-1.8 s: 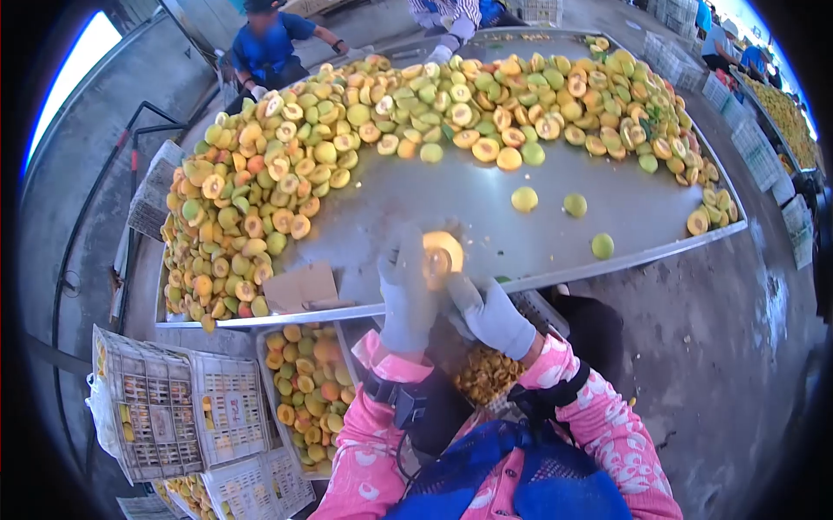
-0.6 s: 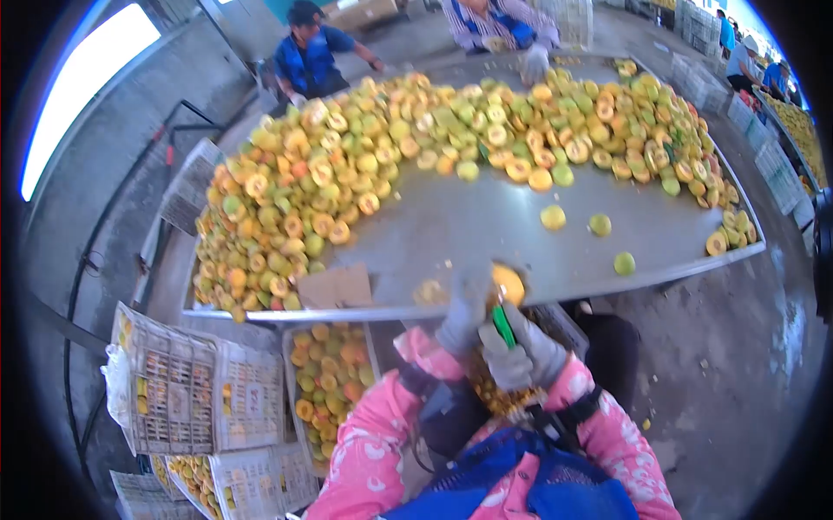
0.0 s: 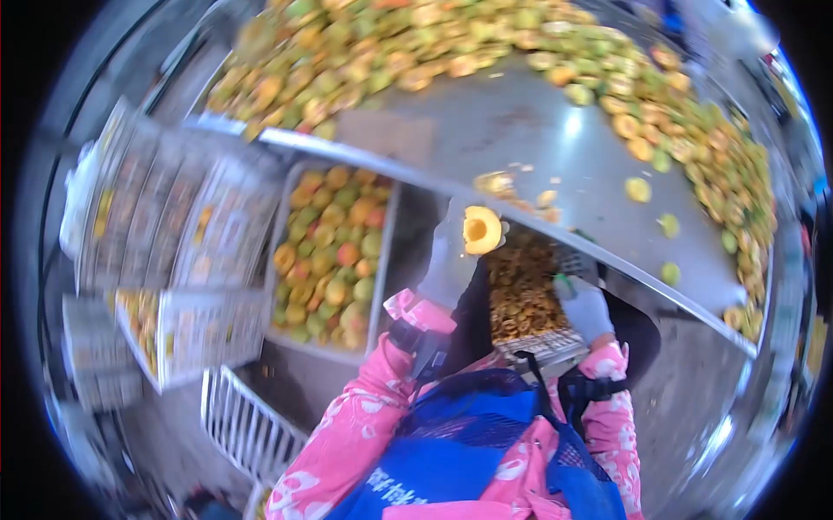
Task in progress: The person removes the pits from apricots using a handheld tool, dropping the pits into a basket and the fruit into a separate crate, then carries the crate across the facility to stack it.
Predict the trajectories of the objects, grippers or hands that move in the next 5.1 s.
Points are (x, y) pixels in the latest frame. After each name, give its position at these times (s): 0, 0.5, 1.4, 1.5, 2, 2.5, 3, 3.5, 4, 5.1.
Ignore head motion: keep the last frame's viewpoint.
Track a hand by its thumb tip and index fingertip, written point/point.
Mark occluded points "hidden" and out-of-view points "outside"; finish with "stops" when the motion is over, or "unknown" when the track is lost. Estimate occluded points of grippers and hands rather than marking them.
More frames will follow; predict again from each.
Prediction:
green-handled pitting tool: (561, 279) (515, 314) (512, 314) (520, 313) (547, 233) (575, 227) (567, 204) (561, 198) (621, 182) (557, 248)
orange-yellow apricot half: (480, 230) (258, 312) hidden hidden hidden hidden hidden hidden hidden hidden
yellow-green apricot half: (638, 190) (638, 190) (638, 190) (638, 190) (638, 190) (638, 190) (638, 190) (638, 190) (638, 190) (502, 236)
left hand: (452, 203)/(483, 204) (261, 303)/(249, 301) (332, 325)/(316, 317) (318, 309)/(301, 302) (331, 267)/(306, 255) (373, 205)/(358, 192) (365, 228)/(361, 228) (318, 191)/(299, 179) (323, 193)/(315, 185) (509, 238)/(519, 223)
right hand: (560, 279)/(568, 288) (512, 316)/(523, 315) (509, 316)/(517, 316) (514, 315)/(523, 313) (537, 240)/(543, 228) (570, 234)/(573, 228) (554, 221)/(557, 193) (560, 202)/(565, 190) (613, 183)/(622, 184) (545, 257)/(549, 242)

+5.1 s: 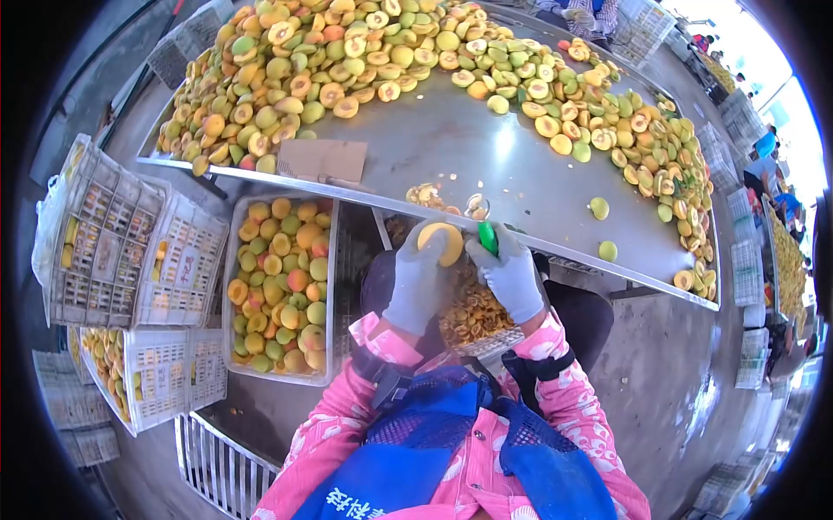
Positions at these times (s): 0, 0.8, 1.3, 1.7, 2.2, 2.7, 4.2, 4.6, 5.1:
green-handled pitting tool: (485, 233) (476, 277) (475, 271) (498, 268) (495, 288) (498, 296) (475, 282) (493, 293) (496, 285)
yellow-green apricot half: (440, 243) (439, 250) (444, 246) (453, 240) (489, 246) (522, 229) hidden hidden hidden
left hand: (439, 228)/(447, 216) (444, 245)/(462, 232) (477, 217)/(495, 232) (487, 222)/(506, 223) (507, 218)/(510, 227) (510, 224)/(497, 229) (301, 330)/(285, 327) (297, 327)/(284, 328) (301, 306)/(282, 305)
right hand: (475, 242)/(478, 229) (472, 286)/(470, 286) (471, 279)/(461, 282) (494, 274)/(486, 267) (504, 263)/(491, 303) (506, 266)/(496, 305) (470, 280)/(485, 289) (486, 287)/(497, 298) (494, 284)/(506, 292)

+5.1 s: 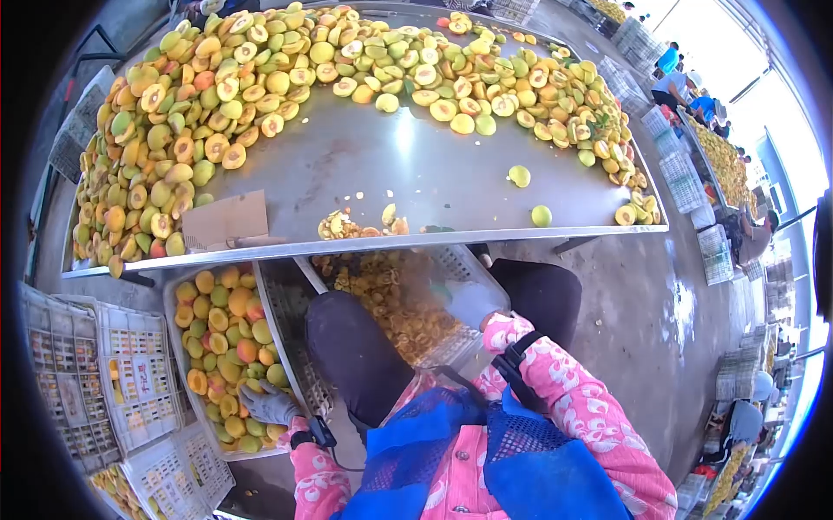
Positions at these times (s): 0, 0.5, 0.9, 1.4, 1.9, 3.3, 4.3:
green-handled pitting tool: (440, 290) (433, 215) (435, 208) (436, 201) stops
left hand: (261, 377)/(243, 382) (263, 379)/(241, 383) (249, 406)/(227, 408) (232, 351)/(208, 355) (213, 358)/(191, 364) (242, 371)/(237, 372) (252, 372)/(251, 370)
right hand: (437, 291)/(452, 293) (431, 222)/(436, 212) (407, 204)/(412, 184) (220, 280)/(199, 251) (247, 259)/(232, 234) stops

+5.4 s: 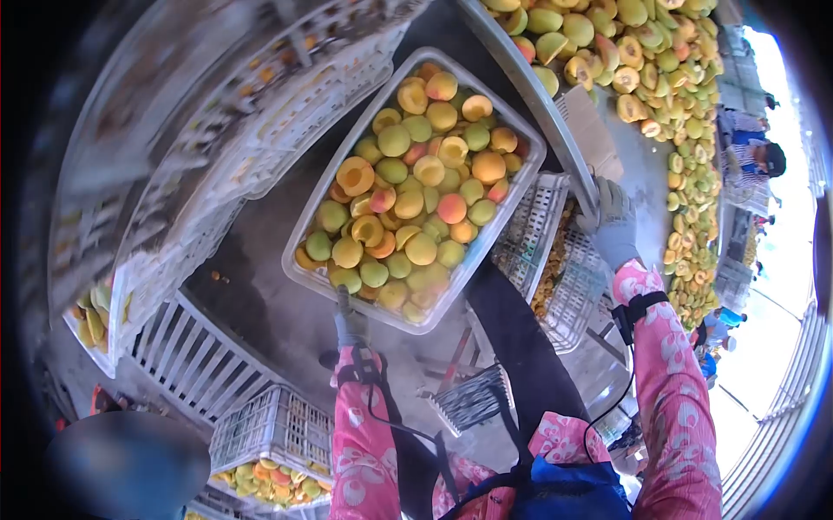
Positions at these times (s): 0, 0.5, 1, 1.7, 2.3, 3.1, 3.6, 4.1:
white crate of green and orange apricot halves: (414, 191) (412, 216) (431, 205) (402, 253) (357, 456) (255, 492) (263, 485) (258, 507)
left hand: (338, 285)/(351, 274) (354, 308)/(370, 311) (399, 324)/(398, 318) (342, 393)/(346, 374) outside outside outside/(223, 518) outside
right hand: (586, 216)/(602, 177) (452, 131)/(465, 104) (437, 87)/(435, 85) (420, 114)/(421, 125) (744, 395)/(613, 366) outside outside (96, 321)/(99, 330)

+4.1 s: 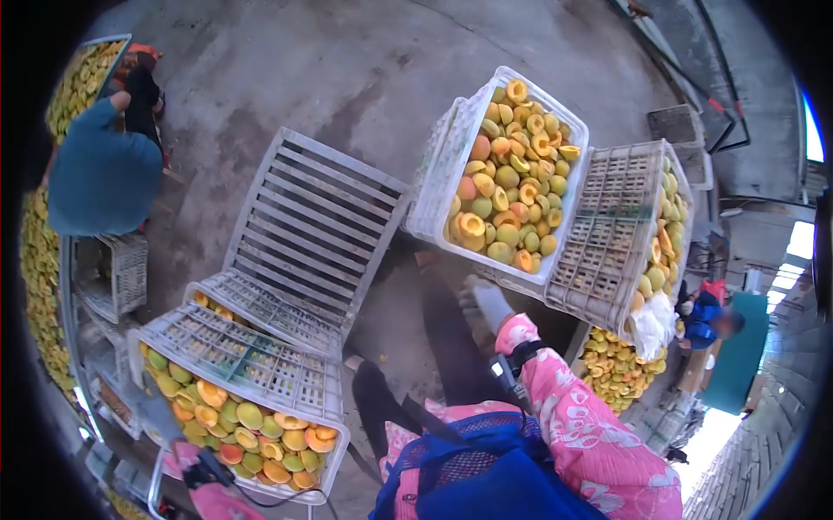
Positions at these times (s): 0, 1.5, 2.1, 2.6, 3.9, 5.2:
white crate of mostly yellow apricot halves: (510, 175) (510, 175) (510, 175) (508, 183) (434, 177) (275, 236)
left hand: (144, 371)/(128, 369) outside (481, 13)/(470, 16) (558, 109)/(546, 110) (519, 125)/(513, 115) (351, 300)/(361, 291)
right hand: (469, 288)/(468, 292) (395, 276)/(386, 288) (449, 199)/(430, 214) (508, 272)/(494, 275) (371, 250)/(363, 239) (176, 223)/(193, 214)

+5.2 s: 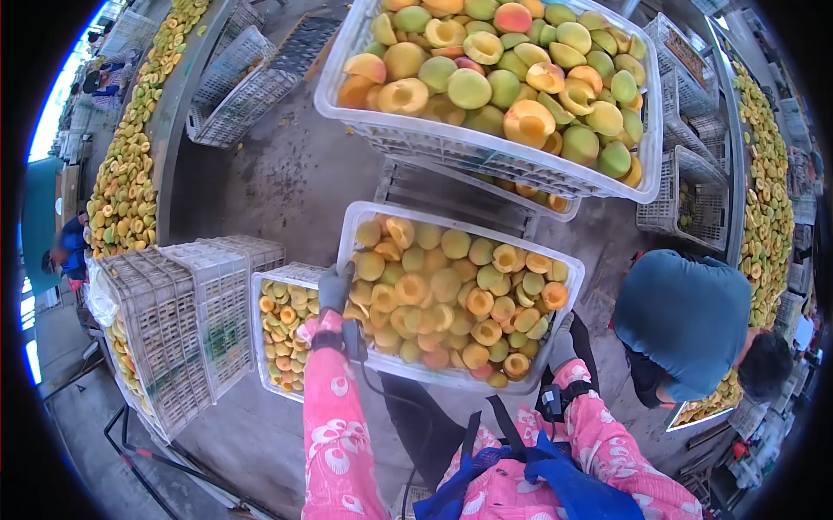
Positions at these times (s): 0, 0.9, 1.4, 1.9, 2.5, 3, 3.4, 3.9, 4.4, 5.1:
white crate of mostly yellow apricot halves: (453, 299) (421, 281) stops
white crate of yellow and blushed apricot halves: (289, 331) (289, 331) (289, 331) (289, 331) (295, 344) (304, 352) (305, 388) (317, 391) (307, 411) (286, 439)
left hand: (350, 261)/(346, 265) (328, 317)/(314, 312) (264, 453)/(267, 453) (294, 437)/(299, 437) (291, 395)/(293, 395) (303, 406)/(308, 407) (307, 434)/(314, 436) (308, 440)/(311, 439) (328, 453)/(331, 455) (237, 451)/(242, 453)
right hand: (567, 313)/(546, 324) (552, 318)/(549, 315) (354, 402)/(358, 397) (352, 397)/(355, 394) (341, 438)/(341, 434) (332, 442)/(334, 441) (282, 388)/(278, 380) (286, 346)/(291, 343) (263, 382)/(270, 373) (313, 446)/(324, 436)

